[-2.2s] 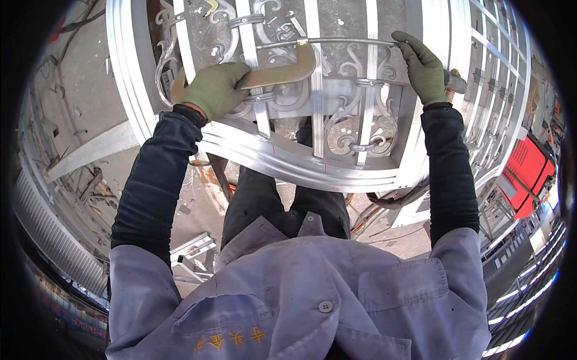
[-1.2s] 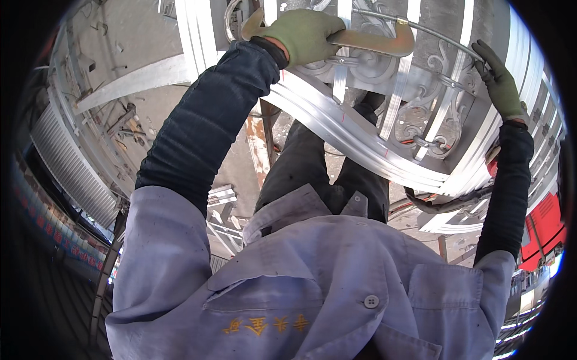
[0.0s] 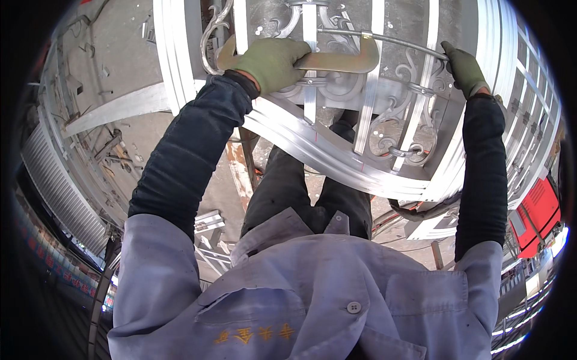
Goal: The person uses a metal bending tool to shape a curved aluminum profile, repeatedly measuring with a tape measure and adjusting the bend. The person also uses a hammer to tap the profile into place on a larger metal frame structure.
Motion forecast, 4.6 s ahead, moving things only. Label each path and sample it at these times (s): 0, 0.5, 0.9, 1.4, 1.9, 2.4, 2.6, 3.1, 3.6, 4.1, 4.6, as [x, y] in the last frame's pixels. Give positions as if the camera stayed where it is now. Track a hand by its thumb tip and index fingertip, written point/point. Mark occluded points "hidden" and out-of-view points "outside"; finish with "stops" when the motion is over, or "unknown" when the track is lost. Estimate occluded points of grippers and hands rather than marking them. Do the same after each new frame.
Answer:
large brass-colored C-clamp: [308, 61] [308, 60] [305, 60] [306, 61] [307, 57] [312, 64] [313, 66] [310, 66] [308, 63] [299, 56] [294, 48]
left hand: [302, 69]/[301, 56] [299, 68]/[299, 56] [300, 68]/[300, 54] [295, 68]/[295, 57] [302, 66]/[303, 51] [307, 72]/[305, 61] [305, 75]/[304, 63] [305, 73]/[304, 60] [302, 71]/[299, 62] [305, 73]/[282, 55] [295, 73]/[277, 54]
right hand: [441, 42]/[444, 61] [448, 62]/[444, 48] [448, 51]/[443, 49] [455, 57]/[458, 53] [444, 27]/[445, 39] [448, 42]/[446, 52] [443, 46]/[444, 54] [445, 59]/[440, 45] [449, 57]/[448, 48] [469, 160]/[482, 167] [468, 168]/[481, 170]

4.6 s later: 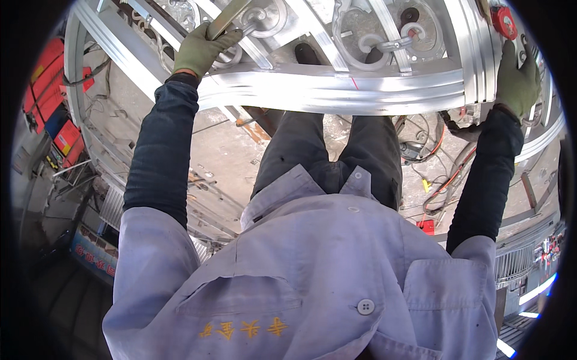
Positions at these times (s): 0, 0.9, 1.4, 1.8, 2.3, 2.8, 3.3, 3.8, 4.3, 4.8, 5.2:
large brass-colored C-clamp: [225, 18] [232, 14] [239, 16] [244, 20] [250, 19] [250, 20] [246, 23] [245, 20] [251, 22] [247, 29] [260, 22]
wooden-handled hammer: [485, 11] [485, 11] hidden [334, 37] [371, 52] [319, 52] [300, 55] hidden hidden hidden hidden
welding ground clamp with black cable: [523, 54] [531, 60] stops
left hand: [238, 36]/[222, 31] [238, 34]/[228, 31] [243, 32]/[228, 29] [251, 30]/[231, 31] [253, 30]/[234, 29] [253, 30]/[233, 28] [250, 31]/[233, 27] [248, 25]/[225, 22] [239, 28]/[229, 28] [239, 32]/[227, 29] [239, 30]/[230, 25]

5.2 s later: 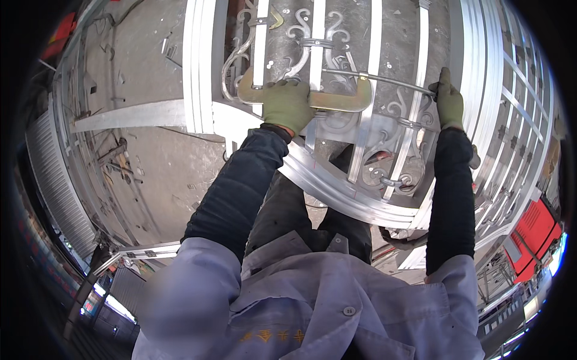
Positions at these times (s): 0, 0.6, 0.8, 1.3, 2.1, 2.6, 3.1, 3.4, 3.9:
large brass-colored C-clamp: [311, 99] [317, 101] [316, 102] [309, 98] [312, 100] [294, 101] [301, 98] stops
red tape measure: [466, 187] [466, 187] [466, 187] [466, 187] [466, 187] [466, 187] [467, 189] [410, 209] [322, 215]
left hand: [307, 104]/[302, 93] [314, 106]/[306, 94] [318, 108]/[307, 93] [257, 110]/[241, 100] [249, 88]/[240, 90] [244, 95]/[239, 94] [273, 138]/[262, 124] [351, 196]/[351, 193] [315, 212]/[321, 201]
right hand: [440, 69]/[431, 89] [432, 81]/[427, 80] [431, 86]/[427, 84] [433, 92]/[429, 84] [440, 89]/[431, 97] [410, 138]/[418, 128] [467, 185]/[477, 181] [407, 203]/[418, 175] [298, 228]/[324, 176]

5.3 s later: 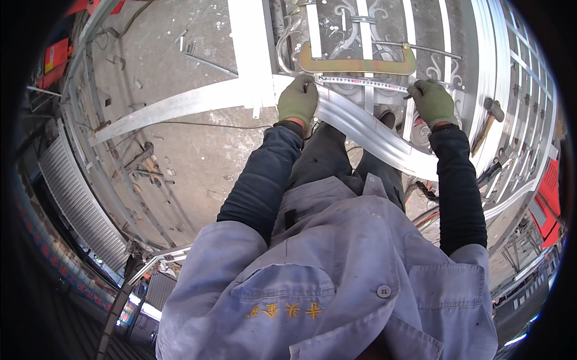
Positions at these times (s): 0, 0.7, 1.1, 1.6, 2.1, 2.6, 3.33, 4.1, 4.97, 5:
red tape measure: [417, 92] [418, 91] [418, 89] [449, 23] outside outside outside hidden [414, 42] [414, 43]
left hand: [312, 84]/[311, 80] [320, 88]/[320, 83] [321, 89]/[322, 84] [269, 43]/[251, 38] [260, 6]/[226, 14] [258, 8]/[224, 15] [258, 7]/[224, 16] [256, 7]/[221, 17] [263, 34]/[231, 36] [262, 34]/[231, 37]
right hand: [411, 88]/[415, 88] [409, 86]/[414, 87] [410, 86]/[415, 88] [443, 23]/[446, 26] outside outside outside outside [413, 43]/[417, 42] [413, 43]/[418, 42]

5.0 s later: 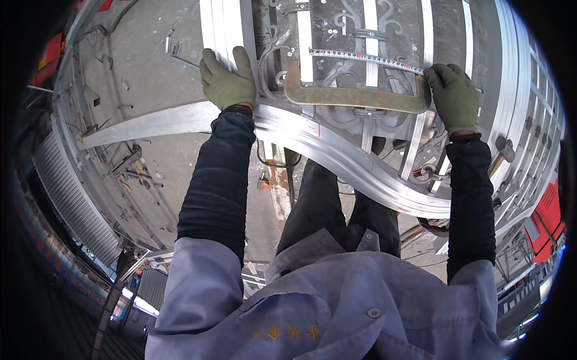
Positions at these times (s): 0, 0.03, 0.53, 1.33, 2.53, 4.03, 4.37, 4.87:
red tape measure: [434, 76] [434, 76] [433, 74] [431, 70] [424, 127] [424, 126] [423, 128] [422, 197]
right hand: [430, 71]/[434, 69] [430, 71]/[435, 69] [429, 68]/[434, 67] [428, 62]/[433, 62] [420, 123]/[427, 120] [419, 122]/[425, 118] [419, 126]/[426, 120] [406, 187]/[422, 177]

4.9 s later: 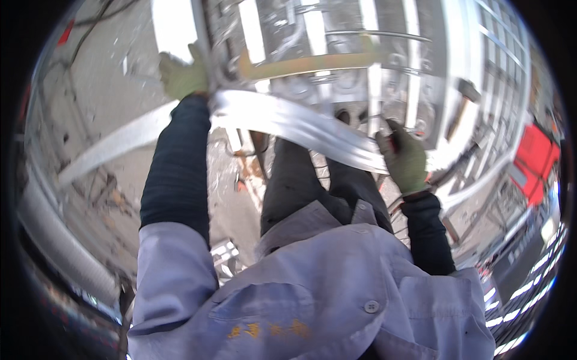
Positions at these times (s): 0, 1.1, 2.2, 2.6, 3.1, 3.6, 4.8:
red tape measure: [393, 144] [456, 129] [460, 142] stops
left hand: [193, 47]/[160, 57] [294, 221]/[278, 218] [271, 189]/[264, 185] [302, 120]/[297, 118] [279, 59]/[296, 64] [286, 60]/[298, 60] [290, 59]/[298, 60]
right hand: [374, 137]/[388, 126] [454, 124]/[463, 117] [430, 174]/[437, 163] [442, 110]/[444, 97] [419, 28]/[415, 50] [421, 33]/[412, 34] [422, 34]/[421, 41]

